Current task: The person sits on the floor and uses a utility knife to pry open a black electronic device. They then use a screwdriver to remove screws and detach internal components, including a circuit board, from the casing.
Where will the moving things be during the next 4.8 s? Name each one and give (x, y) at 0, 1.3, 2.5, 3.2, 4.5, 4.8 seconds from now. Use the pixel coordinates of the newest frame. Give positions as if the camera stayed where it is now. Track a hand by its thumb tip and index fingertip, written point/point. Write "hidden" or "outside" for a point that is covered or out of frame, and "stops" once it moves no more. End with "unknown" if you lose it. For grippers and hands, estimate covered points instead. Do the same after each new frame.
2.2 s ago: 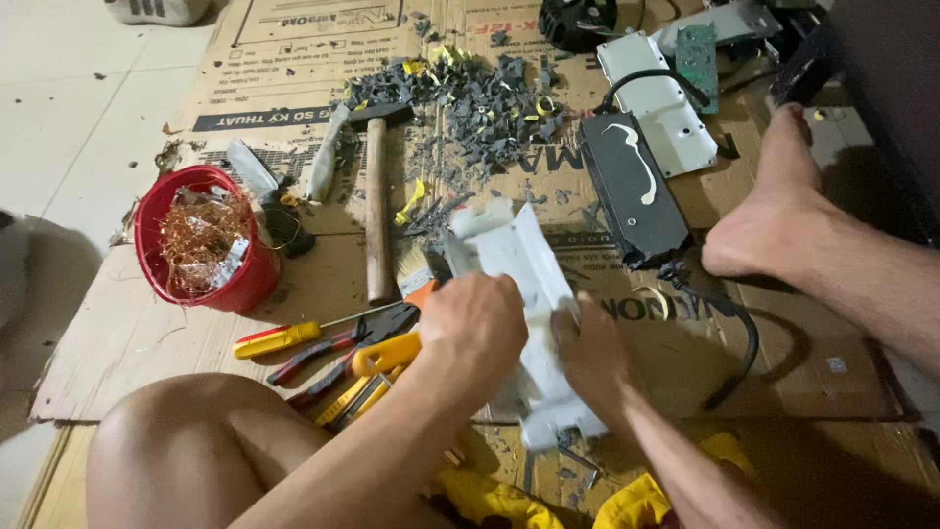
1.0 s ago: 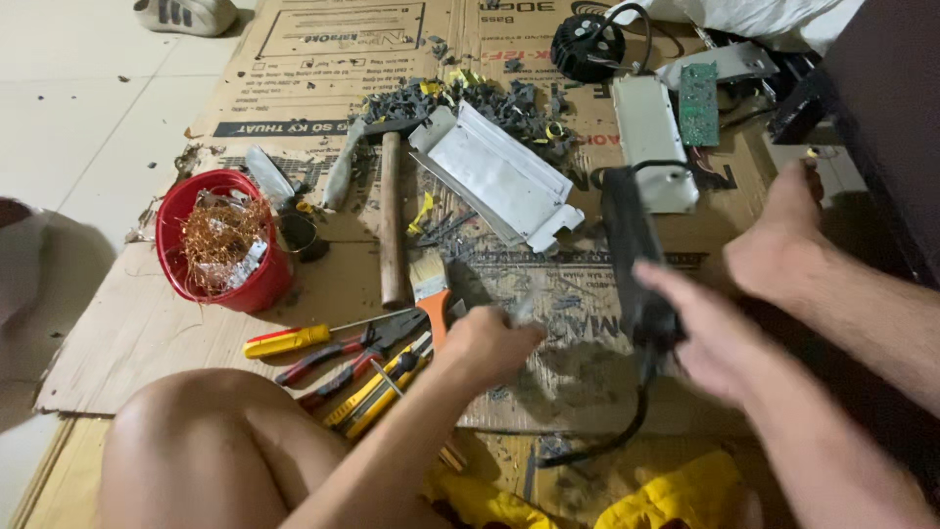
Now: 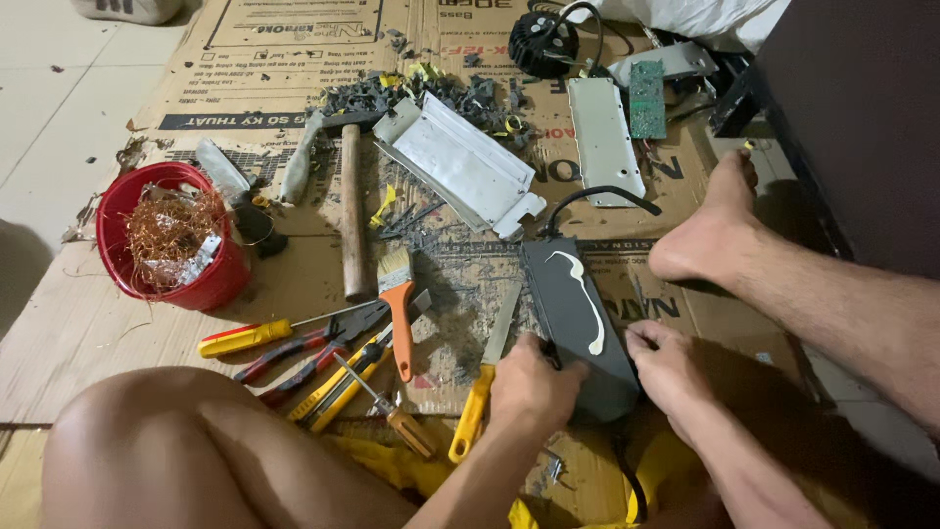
gray potted circuit module with cables: (580, 326) (540, 318) (466, 313) hidden (608, 277) (608, 277)
black device casing shell: (549, 331) (581, 305) (641, 270) (604, 245) (533, 346) (548, 381)
orange-handled paintbrush: (398, 306) (398, 306) (398, 306) (398, 306) (540, 414) (536, 409)
left hand: (578, 369)/(553, 360) (558, 367)/(564, 353) (463, 310)/(486, 325) (539, 312)/(542, 311) (503, 385)/(493, 405) (500, 381)/(494, 386)
right hand: (632, 335)/(621, 343) (602, 289)/(593, 311) (670, 284)/(675, 270) (577, 270)/(585, 273) (552, 343)/(586, 348) (575, 353)/(569, 351)

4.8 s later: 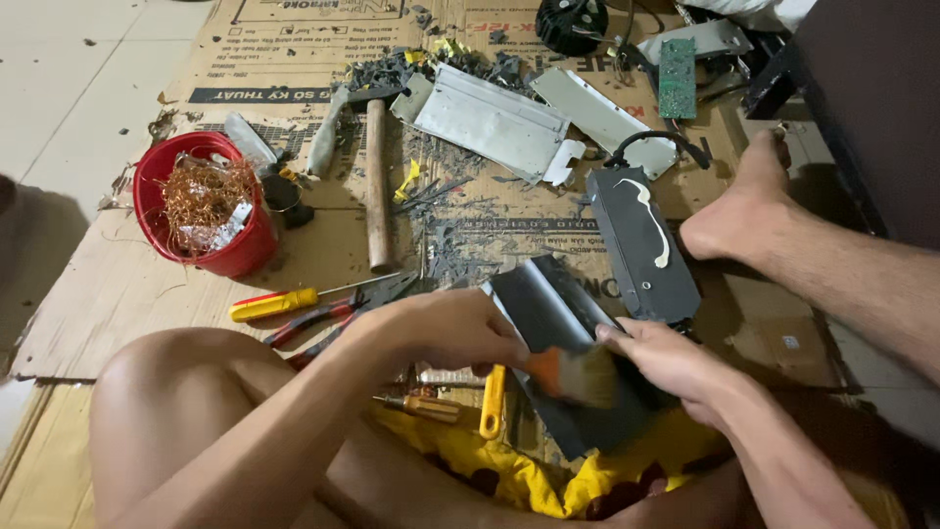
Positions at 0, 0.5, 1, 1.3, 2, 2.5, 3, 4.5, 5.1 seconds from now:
yellow-handled knife: (493, 394) (493, 394) (493, 394) (493, 394) (493, 394) (493, 394) (493, 394) (684, 233) (676, 228)
black device casing shell: (570, 353) (575, 364) (579, 357) (588, 325) (587, 276) (636, 237) (644, 154) (678, 65) (678, 65)
orange-handled paintbrush: (561, 373) (558, 261) (547, 279) (593, 313) (556, 280) (583, 327) (512, 261) (540, 306) (495, 250)
left hand: (525, 348)/(517, 354) (549, 255)/(544, 266) (550, 287)/(515, 296) (585, 298)/(565, 299) (545, 298)/(548, 307) (559, 314)/(563, 317) (490, 276)/(495, 273) (516, 311)/(516, 314) (462, 263)/(467, 268)
right hand: (599, 324)/(591, 324) (576, 342)/(585, 342) (596, 331)/(604, 308) (599, 334)/(584, 305) (617, 322)/(601, 263) (632, 302)/(662, 305) (669, 194)/(669, 189) (636, 264)/(698, 271) (640, 273)/(684, 283)

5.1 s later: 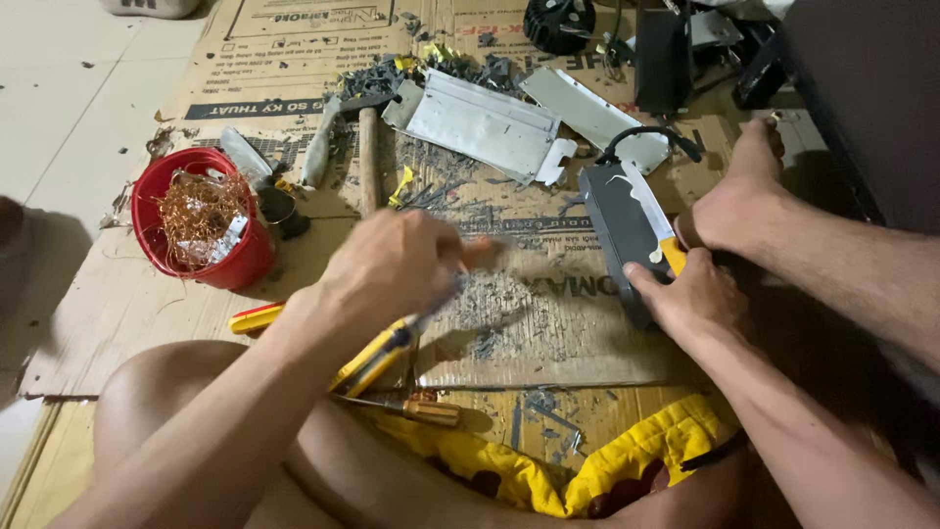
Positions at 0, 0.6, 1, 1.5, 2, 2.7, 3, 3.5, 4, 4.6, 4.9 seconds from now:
yellow-handled knife: (658, 223) (661, 223) (657, 220) (658, 220) (662, 214) (641, 200) (641, 191) (584, 263) (577, 242) (635, 205) (642, 212)
gray potted circuit module with cables: (624, 235) (627, 236) (623, 234) (624, 234) (625, 232) (624, 226) (626, 238) (567, 312) (569, 272) (595, 301) (595, 301)
orange-handled paintbrush: (485, 253) (477, 334) (417, 210) (442, 219) (535, 259) (437, 209) (434, 225) stops
yellow and black box cutter: (374, 357) (374, 357) (374, 357) (374, 357) (371, 329) (369, 305) (368, 298) (353, 310) (345, 312) (356, 302) (361, 302)
left hand: (451, 268)/(457, 272) (460, 318)/(453, 320) (391, 237)/(402, 243) (419, 223)/(409, 236) (518, 248)/(506, 254) (457, 245)/(426, 217) (430, 323)/(413, 296) (431, 347)/(419, 339) (418, 340)/(409, 318) (398, 335)/(376, 312) (400, 330)/(381, 310)
right hand: (632, 269)/(678, 277) (635, 268)/(678, 275) (635, 267)/(679, 272) (633, 265)/(676, 270) (638, 271)/(674, 279) (618, 266)/(677, 259) (610, 266)/(683, 214) (585, 337)/(606, 326) (564, 308)/(614, 289) (614, 259)/(660, 271) (624, 265)/(679, 256)

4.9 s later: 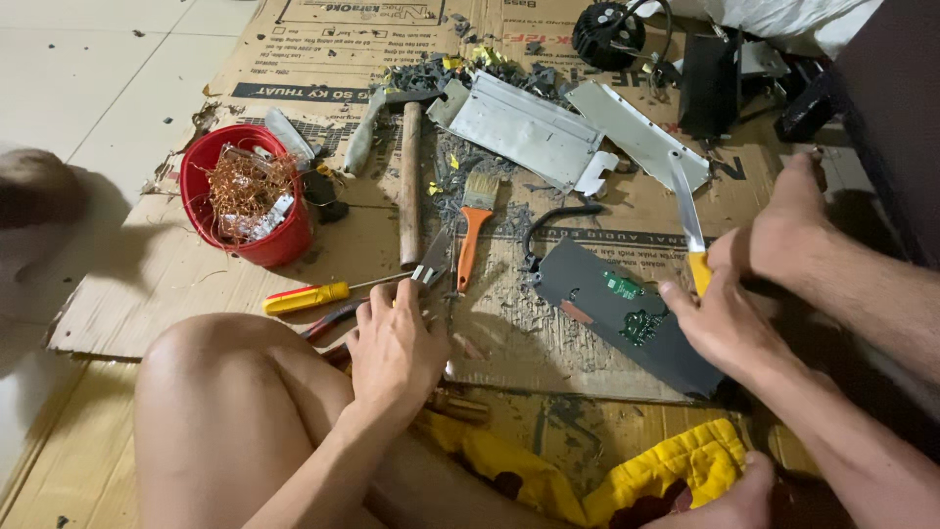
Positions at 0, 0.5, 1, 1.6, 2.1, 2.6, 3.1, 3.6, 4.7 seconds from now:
yellow-handled knife: (692, 231) (693, 225) (690, 235) (674, 266) stops
gray potted circuit module with cables: (629, 316) (629, 316) (629, 316) (591, 291) (597, 338) (597, 345) (606, 345) (613, 343) (623, 354)
yellow and black box cutter: (408, 291) (412, 286) (412, 286) (350, 244) (340, 242) stops
red and black pliers: (332, 323) (332, 323) (332, 323) (332, 323) (359, 342) (388, 331) (391, 328) (391, 309) (457, 310)
left hand: (436, 323)/(417, 301) (430, 327)/(415, 303) (425, 324)/(412, 296) (352, 287)/(370, 246) (424, 332)/(420, 299) (482, 332)/(456, 306) (474, 336)/(463, 317) (441, 322)/(413, 292) (463, 316)/(469, 287)
right hand: (665, 282)/(719, 279) (676, 286)/(713, 284) (688, 285)/(714, 289) (575, 336)/(617, 274) (555, 375)/(597, 317) (543, 387)/(594, 327) (541, 359)/(589, 304) (545, 347)/(588, 298) (542, 350)/(586, 298)

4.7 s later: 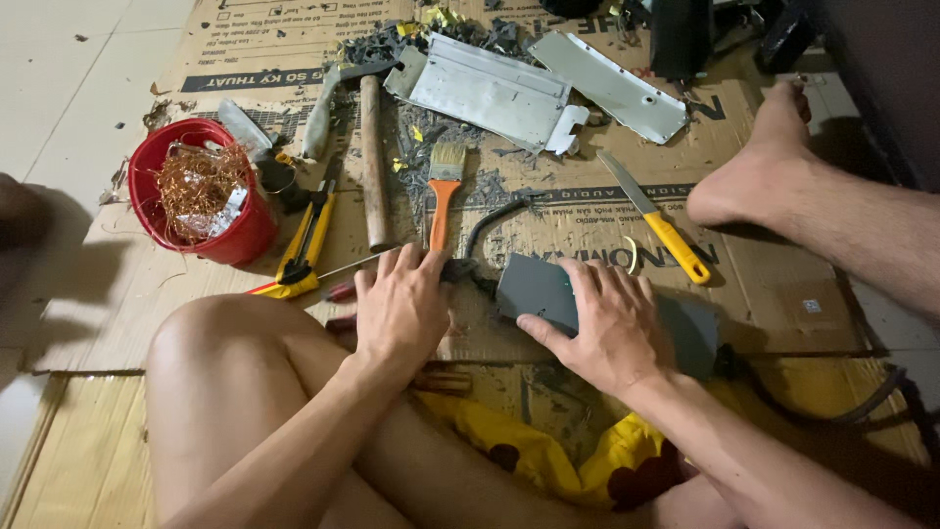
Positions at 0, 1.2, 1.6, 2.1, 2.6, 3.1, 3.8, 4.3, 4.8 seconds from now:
silver-white folded metal casing: (489, 91) (489, 91) (489, 91) (476, 141) (468, 137) (375, 142) (490, 115) stops
gray potted circuit module with cables: (605, 314) (603, 319) (596, 322) (597, 324) (601, 320) (601, 316) (604, 317) (602, 279) (612, 299)
red and black pliers: (404, 287) (370, 289) stops
amber-handled screwdriver: (441, 382) (441, 382) (441, 382) (441, 382) (441, 382) (441, 382) (441, 382) (425, 357) (458, 318)
left hand: (439, 294)/(444, 263) (461, 220)/(462, 186) (542, 133)/(541, 148) (471, 197)/(453, 182) (456, 188)/(470, 185) (381, 224)/(399, 223) (437, 145)/(438, 167) (428, 314)/(420, 314) (469, 354)/(470, 318)
right hand: (518, 319)/(562, 261) (523, 319)/(573, 265) (520, 311)/(560, 259) (521, 318)/(562, 263) (528, 315)/(568, 263) (563, 283)/(578, 276) (565, 286)/(574, 278) (525, 312)/(559, 249) (550, 333)/(566, 266)

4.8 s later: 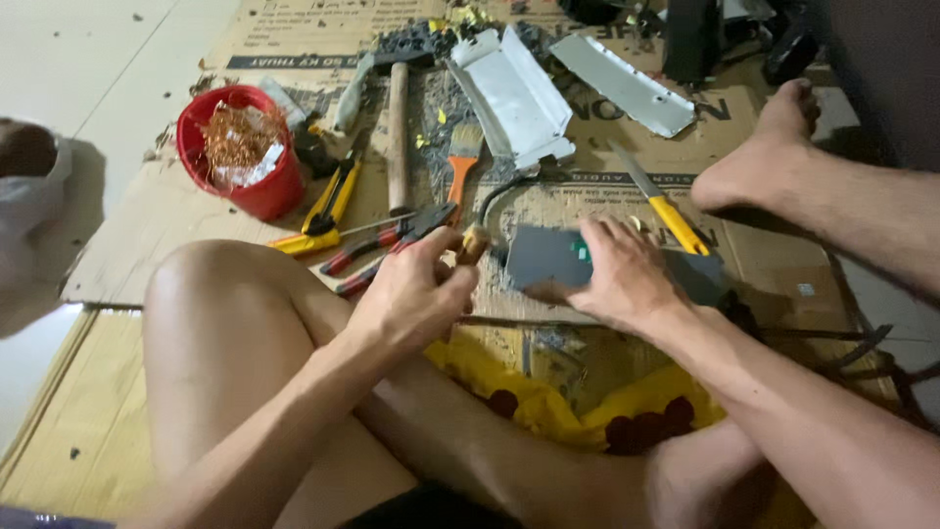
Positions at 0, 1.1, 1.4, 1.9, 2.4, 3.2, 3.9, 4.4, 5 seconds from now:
gray potted circuit module with cables: (614, 270) (616, 277) (614, 281) (618, 276) (619, 278) (618, 281) (593, 294) (601, 288) (592, 296)
amber-handled screwdriver: (470, 247) (545, 279) (524, 261) (465, 234) (527, 278) (493, 257) (491, 283) (494, 281) (499, 276)
left hand: (478, 280)/(480, 256) (528, 301)/(510, 313) (505, 307)/(509, 248) (470, 251)/(471, 235) (496, 282)/(498, 295) (502, 258)/(507, 262) (502, 287)/(500, 285) stops
right hand: (553, 292)/(572, 231) (546, 288)/(568, 249) (577, 261)/(572, 248) (518, 286)/(577, 239) (504, 292)/(562, 241) (568, 276)/(571, 252) (517, 260)/(513, 251) (512, 258)/(517, 259) (519, 271)/(515, 258)

